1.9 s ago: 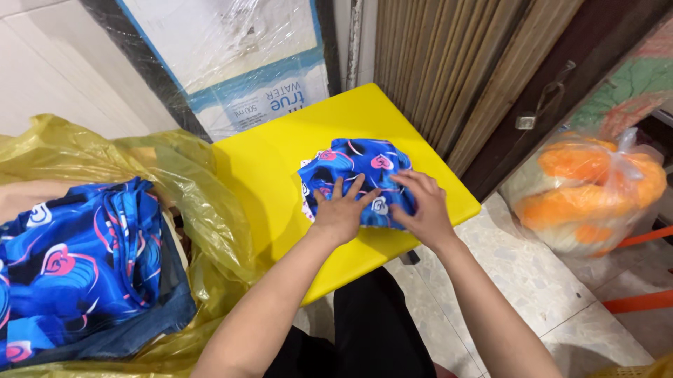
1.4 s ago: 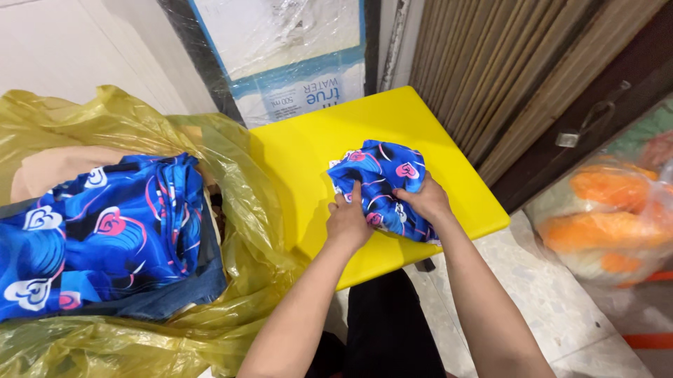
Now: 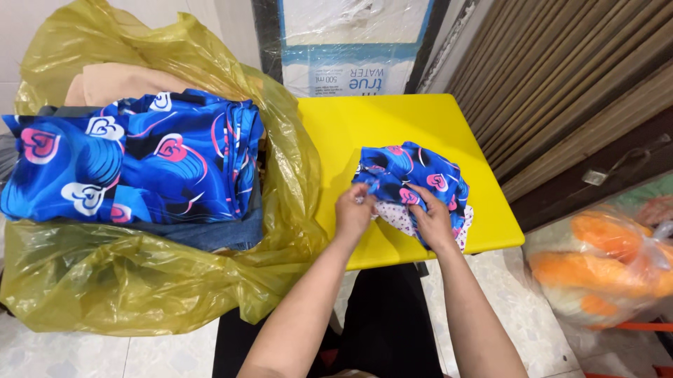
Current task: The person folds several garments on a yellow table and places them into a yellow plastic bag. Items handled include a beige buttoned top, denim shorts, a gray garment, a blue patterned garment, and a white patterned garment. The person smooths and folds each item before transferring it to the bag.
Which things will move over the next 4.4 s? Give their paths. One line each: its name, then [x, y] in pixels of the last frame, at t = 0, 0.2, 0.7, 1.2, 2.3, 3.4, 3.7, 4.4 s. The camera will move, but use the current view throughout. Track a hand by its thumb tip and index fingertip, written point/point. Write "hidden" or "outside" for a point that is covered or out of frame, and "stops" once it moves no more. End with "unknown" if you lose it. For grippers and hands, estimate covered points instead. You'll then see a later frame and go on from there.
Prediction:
blue heart-patterned pants: [412, 184] [416, 181] [446, 137] [466, 139] [436, 203] [406, 201] [416, 182] [282, 208]
white garment with purple floral print: [400, 217] [400, 217] [416, 200] [350, 149] [371, 134] stops
left hand: [373, 196]/[373, 192] [373, 179]/[375, 171] [424, 250]/[431, 217] [357, 184]/[364, 162] [377, 218]/[368, 204] [359, 190]/[342, 173] [370, 171]/[348, 154] [106, 182]/[99, 155]
right hand: [409, 206]/[406, 185] [409, 202]/[412, 183] [483, 112]/[478, 104] [502, 92]/[490, 86] [451, 215]/[444, 214] [426, 228]/[448, 199] [438, 199]/[455, 173] [472, 187]/[477, 176]

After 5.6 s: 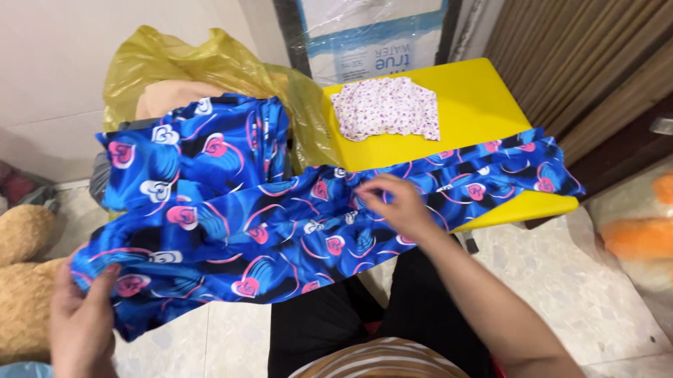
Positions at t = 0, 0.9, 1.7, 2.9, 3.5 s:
blue heart-patterned pants: [310, 229] [409, 235] [308, 302] [335, 303] [327, 302]
left hand: [110, 266]/[96, 245] [255, 300]/[267, 293] [151, 300]/[150, 310] [187, 315]/[193, 317] [173, 310]/[172, 319]
right hand: [364, 199]/[362, 191] [352, 313]/[338, 290] [475, 273]/[473, 260] [483, 259]/[481, 250] [483, 326]/[481, 300]

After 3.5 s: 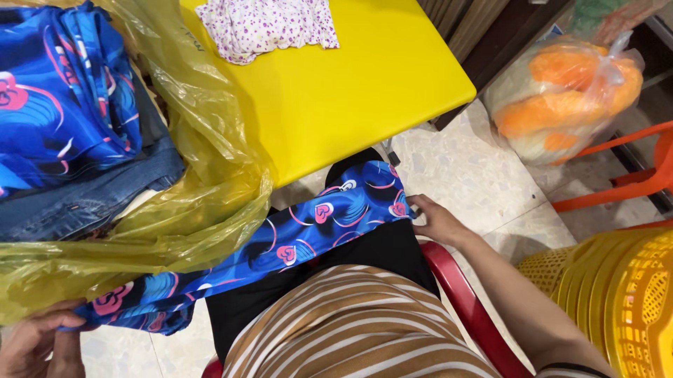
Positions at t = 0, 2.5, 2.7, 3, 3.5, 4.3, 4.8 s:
blue heart-patterned pants: [263, 252] [378, 123] [348, 108] [349, 94] [349, 104] [343, 93] [326, 97]
left hand: [74, 321]/[78, 331] [320, 190]/[320, 179] [322, 199]/[323, 188] [329, 200]/[327, 182] [238, 68]/[222, 73] [254, 84]/[223, 70] [337, 199]/[338, 193]

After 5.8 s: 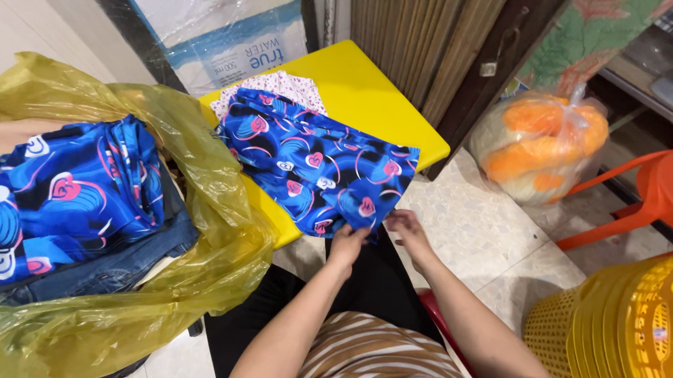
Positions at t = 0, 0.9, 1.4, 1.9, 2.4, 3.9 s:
blue heart-patterned pants: [321, 165] [341, 164] [349, 174] [349, 170] [379, 138] [340, 181]
left hand: [368, 227]/[368, 225] [395, 231]/[385, 227] [399, 258]/[386, 231] [394, 235]/[390, 228] [309, 150]/[316, 122] [281, 238]/[285, 226]
right hand: [394, 219]/[395, 209] [439, 147]/[439, 150] [462, 176]/[459, 176] [461, 175]/[459, 176] [512, 80]/[503, 97] [390, 269]/[386, 266]

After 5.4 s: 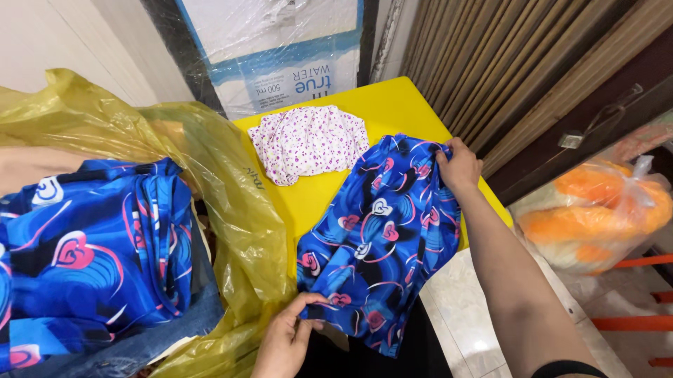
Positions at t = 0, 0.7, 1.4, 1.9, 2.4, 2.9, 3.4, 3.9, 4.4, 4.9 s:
blue heart-patterned pants: [384, 236] [378, 240] [383, 238] [399, 277] [395, 222] [399, 222] [436, 237] outside [51, 260] [38, 258]
left hand: [312, 319]/[324, 300] [315, 327]/[309, 293] [314, 325]/[317, 298] [313, 344]/[318, 324] [365, 161]/[346, 136] [360, 289]/[355, 226] [366, 237]/[362, 218] outside [11, 343]/outside [107, 206]/[80, 173]
right hand: [437, 153]/[447, 146] [400, 146]/[408, 132] [391, 341]/[382, 318] [465, 347]/[456, 334] [458, 186]/[469, 163] [434, 274]/[431, 267] [481, 190]/[466, 179] outside [206, 186]/[218, 163] [129, 211]/[119, 160]

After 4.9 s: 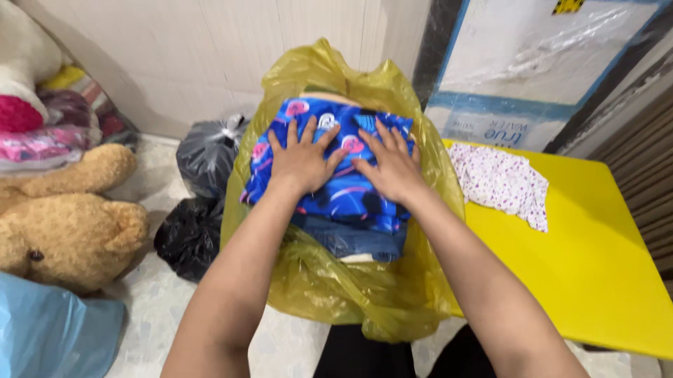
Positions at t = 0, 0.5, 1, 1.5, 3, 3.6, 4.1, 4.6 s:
white garment with purple floral print: [501, 183] [501, 183] [501, 183] [501, 183] [530, 280] [548, 284] [541, 281] [541, 281]
yellow plastic bag: [342, 200] [342, 200] [350, 163] [346, 176] stops
left hand: [347, 154]/[337, 127] [346, 160]/[336, 133] [344, 169]/[337, 143] [335, 166]/[329, 139] [484, 339]/[482, 306] [500, 271]/[523, 268] [484, 286]/[491, 272] [480, 278]/[482, 268]
right hand: [352, 164]/[361, 130] [403, 64]/[426, 19] [453, 10]/outside [464, 146]/[499, 100] [545, 310]/[569, 282] [550, 320]/[558, 311] [541, 329]/[547, 321] [542, 331]/[550, 324]

